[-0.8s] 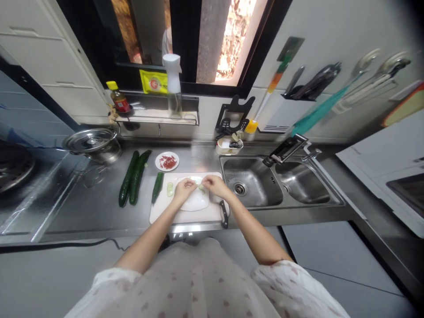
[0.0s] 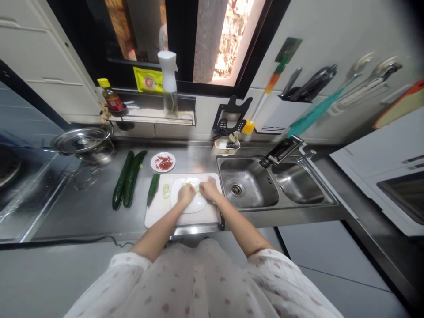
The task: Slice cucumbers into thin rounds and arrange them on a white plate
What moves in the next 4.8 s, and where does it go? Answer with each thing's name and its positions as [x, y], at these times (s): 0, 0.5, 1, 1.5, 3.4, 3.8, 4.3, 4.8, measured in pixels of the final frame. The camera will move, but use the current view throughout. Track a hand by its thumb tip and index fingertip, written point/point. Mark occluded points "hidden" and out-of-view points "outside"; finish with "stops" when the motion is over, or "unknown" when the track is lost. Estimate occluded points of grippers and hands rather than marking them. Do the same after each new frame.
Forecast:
right hand: [201, 188]/[201, 190] [201, 189]/[201, 190] [201, 188]/[201, 189] [207, 187]/[207, 186] stops

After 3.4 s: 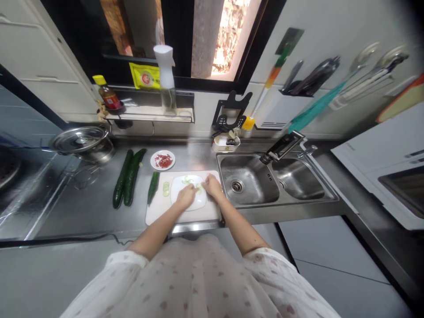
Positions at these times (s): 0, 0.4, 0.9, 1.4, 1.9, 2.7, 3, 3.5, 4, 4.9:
thin cucumber slice: hidden hidden hidden hidden hidden [166, 187] [166, 187] [176, 188] [182, 183] [185, 182]
right hand: [203, 183]/[207, 181] [205, 185]/[208, 181] [205, 185]/[208, 181] [207, 185]/[207, 183] [204, 199]/[201, 198] [198, 205]/[196, 202] [198, 205]/[196, 203] [191, 191]/[189, 187] [187, 187]/[185, 189] [188, 188]/[187, 190]

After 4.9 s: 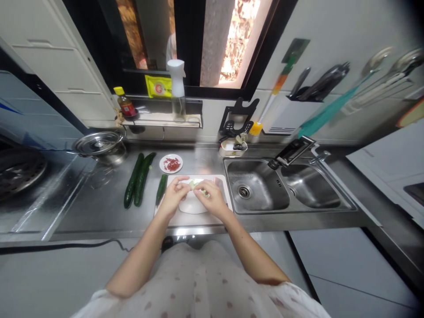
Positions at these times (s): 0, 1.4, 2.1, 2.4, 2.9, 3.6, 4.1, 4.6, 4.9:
thin cucumber slice: [193, 185] [197, 196] [195, 202] stops
left hand: [193, 186]/[189, 178] [194, 198]/[195, 192] [190, 201]/[193, 197] stops
right hand: [196, 190]/[194, 192] [198, 201]/[197, 204] [198, 204]/[197, 204] [197, 203]/[195, 202] [197, 206]/[195, 205] [196, 207]/[196, 209] [197, 208]/[196, 208] [197, 208]/[194, 205] [197, 207]/[194, 204]

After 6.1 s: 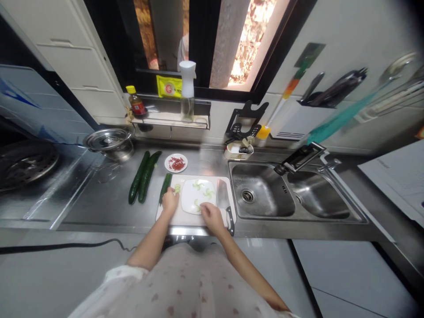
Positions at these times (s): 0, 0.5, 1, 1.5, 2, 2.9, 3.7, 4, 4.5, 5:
thin cucumber slice: [177, 189] [177, 188] [191, 186] [195, 188] [198, 186] [196, 186] [198, 190] [197, 197] [197, 203] [197, 203]
left hand: [176, 193]/[174, 191] [178, 191]/[178, 189] [191, 190]/[189, 184] [190, 185]/[190, 185] [199, 186]/[196, 178] [200, 189]/[196, 174] [196, 192]/[196, 189] [194, 199]/[194, 197] [193, 204]/[194, 204] [193, 204]/[193, 206]
right hand: [203, 207]/[199, 206] [202, 206]/[198, 205] [196, 190]/[193, 187] [199, 187]/[196, 189] [200, 187]/[198, 190] [202, 188]/[200, 191] [202, 190]/[199, 190] [201, 196]/[199, 196] [201, 201]/[199, 202] [200, 202]/[199, 204]

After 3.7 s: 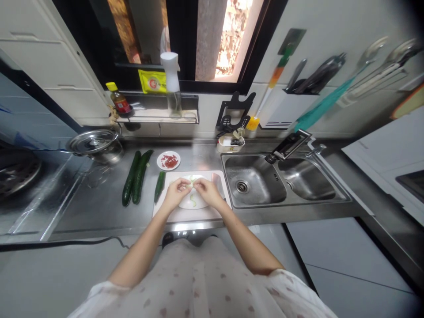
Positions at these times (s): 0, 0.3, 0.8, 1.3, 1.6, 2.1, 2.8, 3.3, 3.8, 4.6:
thin cucumber slice: [191, 185] [192, 192] [193, 198] stops
left hand: [190, 187]/[189, 184] [190, 195]/[189, 193] [189, 200]/[190, 200] [189, 200]/[189, 201] [188, 201]/[190, 199] [188, 207]/[195, 201] [188, 206]/[194, 203] [188, 207]/[194, 201] [189, 206]/[195, 201] [174, 191]/[176, 187]
right hand: [196, 185]/[193, 186] [196, 191]/[194, 191] [196, 196]/[195, 197] [196, 197]/[195, 199] [195, 197]/[195, 199] [196, 197]/[195, 198] [200, 199]/[199, 199] [196, 199]/[195, 201] [198, 199]/[196, 201] [199, 197]/[196, 198]

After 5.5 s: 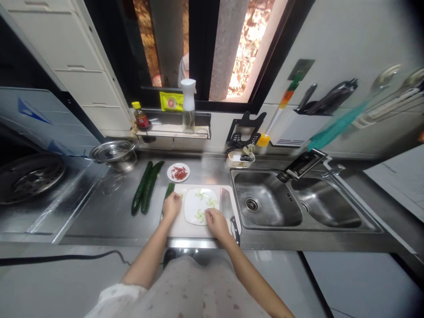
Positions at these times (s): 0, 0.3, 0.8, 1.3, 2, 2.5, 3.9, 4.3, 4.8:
thin cucumber slice: [182, 195] [189, 198] [195, 197] [192, 198] [191, 197] [193, 196] [192, 199] stops
left hand: [180, 198]/[179, 198] [188, 196]/[186, 194] [196, 199]/[194, 193] [189, 196]/[192, 197] [193, 199]/[188, 189] [192, 196]/[190, 188] [188, 199]/[191, 195] stops
right hand: [208, 212]/[205, 214] [203, 202]/[200, 200] [197, 200]/[193, 199] [198, 197]/[194, 198] [195, 203]/[193, 203] [195, 199]/[195, 202] [196, 204]/[195, 206] stops

